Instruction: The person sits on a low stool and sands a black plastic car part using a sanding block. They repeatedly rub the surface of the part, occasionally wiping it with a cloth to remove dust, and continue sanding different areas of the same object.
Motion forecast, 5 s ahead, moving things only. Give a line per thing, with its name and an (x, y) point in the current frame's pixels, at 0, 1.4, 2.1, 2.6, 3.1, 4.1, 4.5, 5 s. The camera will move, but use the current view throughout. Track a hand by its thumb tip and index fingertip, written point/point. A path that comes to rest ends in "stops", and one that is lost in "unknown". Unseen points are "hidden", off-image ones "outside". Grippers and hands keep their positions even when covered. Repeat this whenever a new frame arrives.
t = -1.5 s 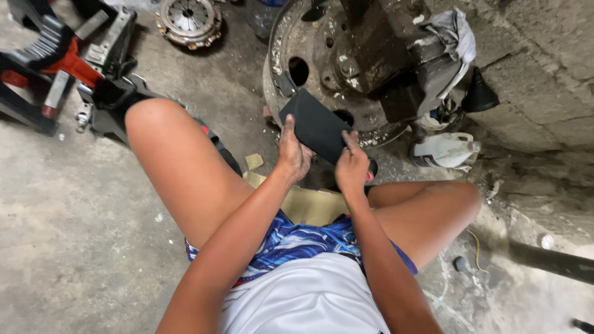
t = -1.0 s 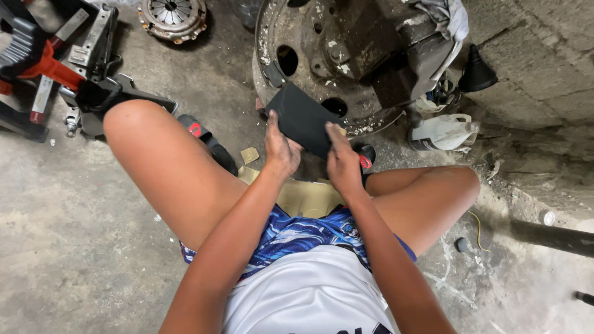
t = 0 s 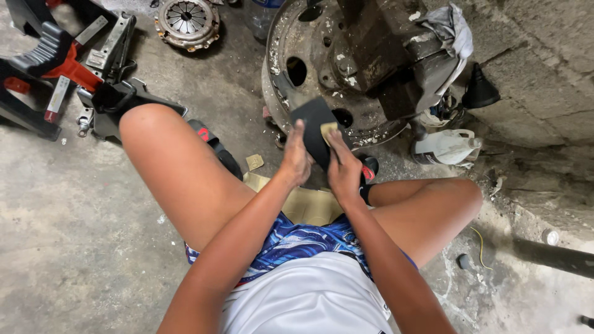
black plastic car part: (315, 128) (315, 115) (313, 113) (318, 105) (316, 125) (321, 131) (319, 125) (319, 132)
small yellow and gray sanding pad: (329, 132) (337, 145) (328, 136) (313, 111) (349, 134) hidden hidden hidden
left hand: (298, 123)/(307, 121) (284, 103)/(306, 99) (281, 105)/(300, 100) (290, 107)/(321, 107) (289, 111)/(312, 112) (316, 124)/(325, 121) (293, 115)/(315, 113) (310, 129)/(321, 125)
right hand: (333, 149)/(330, 134) (350, 170)/(334, 152) (345, 163)/(326, 145) (327, 140)/(311, 118) (352, 152)/(346, 134) (334, 130)/(329, 114) (337, 143)/(332, 125) (321, 132)/(326, 109)

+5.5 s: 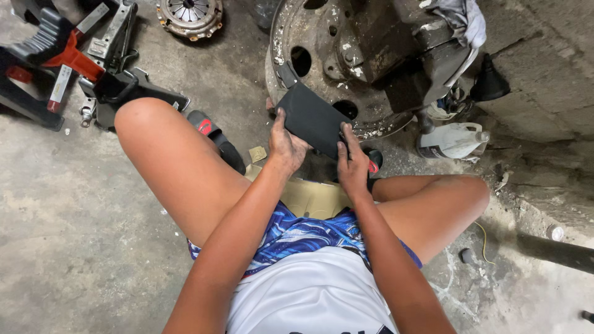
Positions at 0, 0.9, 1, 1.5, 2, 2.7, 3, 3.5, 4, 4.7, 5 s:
black plastic car part: (314, 120) (309, 118) (311, 116) (308, 116) (295, 99) (304, 85) (303, 85) (298, 86) (281, 97) stops
small yellow and gray sanding pad: hidden (339, 128) (331, 123) (329, 125) (350, 135) (342, 112) (341, 109) (357, 137) (317, 137) (312, 139) (314, 120)
left hand: (280, 108)/(303, 105) (270, 107)/(289, 101) (279, 105)/(305, 103) (269, 109)/(288, 101) (282, 97)/(271, 93) (305, 84)/(303, 89) (317, 90)/(308, 97) (311, 97)/(284, 115) (286, 106)/(269, 126) (284, 107)/(272, 118) (285, 109)/(275, 115)
right hand: (341, 143)/(346, 125) (346, 140)/(344, 131) (333, 138)/(331, 127) (336, 140)/(332, 130) (355, 131)/(352, 127) (340, 130)/(340, 123) (339, 125)/(346, 110) (363, 138)/(364, 137) (312, 144)/(319, 129) (308, 152)/(316, 131) (309, 143)/(323, 116)

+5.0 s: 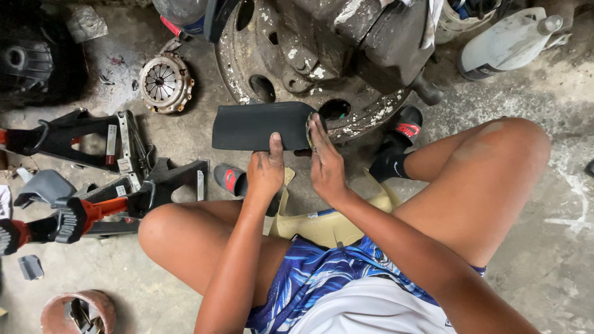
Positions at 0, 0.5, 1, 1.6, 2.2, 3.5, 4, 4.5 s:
black plastic car part: (265, 126) (268, 125) (274, 134) (279, 120) (290, 106) (320, 86) (317, 92) (297, 89)
small yellow and gray sanding pad: (310, 130) (325, 123) hidden hidden (354, 102) outside (326, 58) (352, 97)
dirty white cloth: (431, 20) (431, 20) (431, 20) (431, 20) (431, 20) outside (288, 92) (312, 129)
left hand: (275, 137)/(275, 139) (275, 136)/(274, 136) (290, 146)/(284, 167) (299, 132)/(299, 128) (311, 114)/(299, 111) (333, 115)/(298, 97) (327, 109)/(291, 90) (274, 100)/(276, 85)
right hand: (319, 153)/(316, 123) (331, 138)/(327, 116) (335, 139)/(318, 119) (335, 126)/(320, 108) (362, 112)/(352, 97) outside (330, 42)/(316, 16) (359, 88)/(344, 64)

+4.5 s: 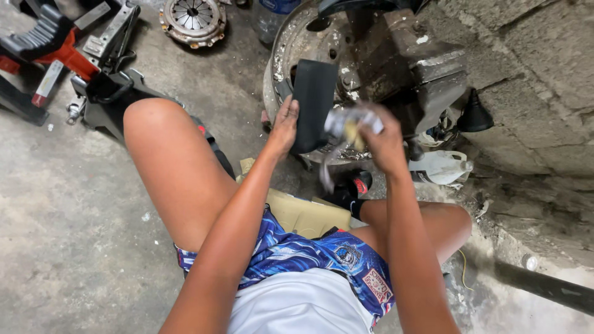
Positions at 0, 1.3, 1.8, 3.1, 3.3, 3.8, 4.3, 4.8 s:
black plastic car part: (313, 105) (323, 141) (324, 131) (292, 110) (289, 115) (285, 113) (290, 114) (294, 113)
small yellow and gray sanding pad: (354, 135) hidden (364, 115) (330, 151) (337, 149) (353, 146) (368, 143) (448, 59)
dirty white cloth: (349, 123) (342, 106) (375, 104) (339, 136) (328, 142) (327, 142) (352, 144) (418, 73)
left hand: (296, 99)/(295, 92) (303, 166)/(307, 144) (308, 160)/(310, 136) (279, 101)/(283, 98) (269, 106)/(276, 104) (264, 104)/(268, 101) (272, 106)/(277, 106) (279, 103)/(285, 101)
right hand: (363, 130)/(362, 110) (341, 103)/(342, 98) (371, 101)/(372, 92) (342, 141)/(344, 128) (331, 143)/(334, 137) (325, 139)/(327, 138) (369, 137)/(369, 137) (447, 58)/(472, 40)

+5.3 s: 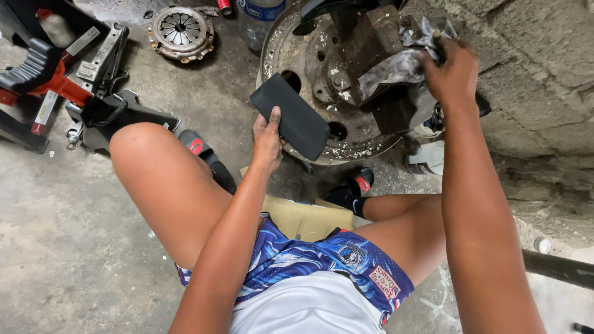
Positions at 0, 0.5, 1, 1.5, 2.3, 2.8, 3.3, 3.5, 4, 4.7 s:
black plastic car part: (291, 116) (293, 111) (292, 111) (293, 106) (292, 108) (292, 106) (293, 107) (304, 118) (317, 130) (303, 117)
small yellow and gray sanding pad: (440, 44) (315, 175) (313, 179) (311, 183) (307, 183) (305, 183) (322, 173) (354, 155) (356, 159) (343, 150)
dirty white cloth: (407, 59) (419, 63) stops
left hand: (277, 107)/(281, 105) (281, 105)/(286, 104) (277, 101)/(283, 100) (280, 94)/(286, 97) (278, 97)/(283, 95) (278, 96)/(282, 95) (280, 96)/(285, 99) (292, 111)/(295, 113) (319, 132)/(316, 137) (296, 112)/(304, 119)
right hand: (426, 58)/(440, 46) (320, 179)/(313, 142) (306, 175)/(312, 133) (312, 180)/(327, 146) (291, 164)/(292, 120) (307, 181)/(320, 143) (329, 168)/(343, 159) (353, 158)/(360, 158) (352, 164)/(355, 144) (344, 159)/(346, 139)

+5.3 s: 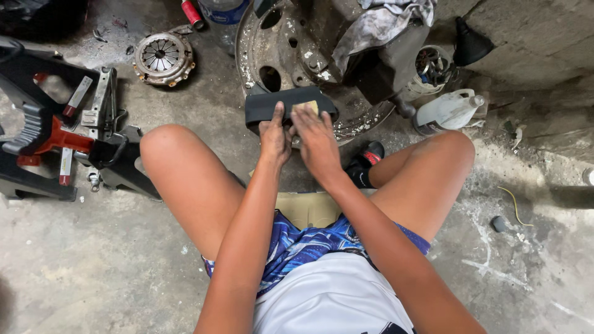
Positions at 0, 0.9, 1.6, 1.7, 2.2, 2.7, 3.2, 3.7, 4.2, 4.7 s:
small yellow and gray sanding pad: (306, 109) (320, 102) (338, 122) (337, 128) (302, 112) (344, 116) (314, 112) (345, 121) (306, 110) (334, 113)
right hand: (309, 137)/(295, 110) (323, 130)/(317, 101) (344, 137)/(339, 116) (343, 134)/(340, 117) (307, 141)/(291, 116) (347, 122)/(342, 107) (327, 136)/(311, 113) (343, 127)/(342, 115) (303, 140)/(289, 114) (336, 131)/(335, 113)

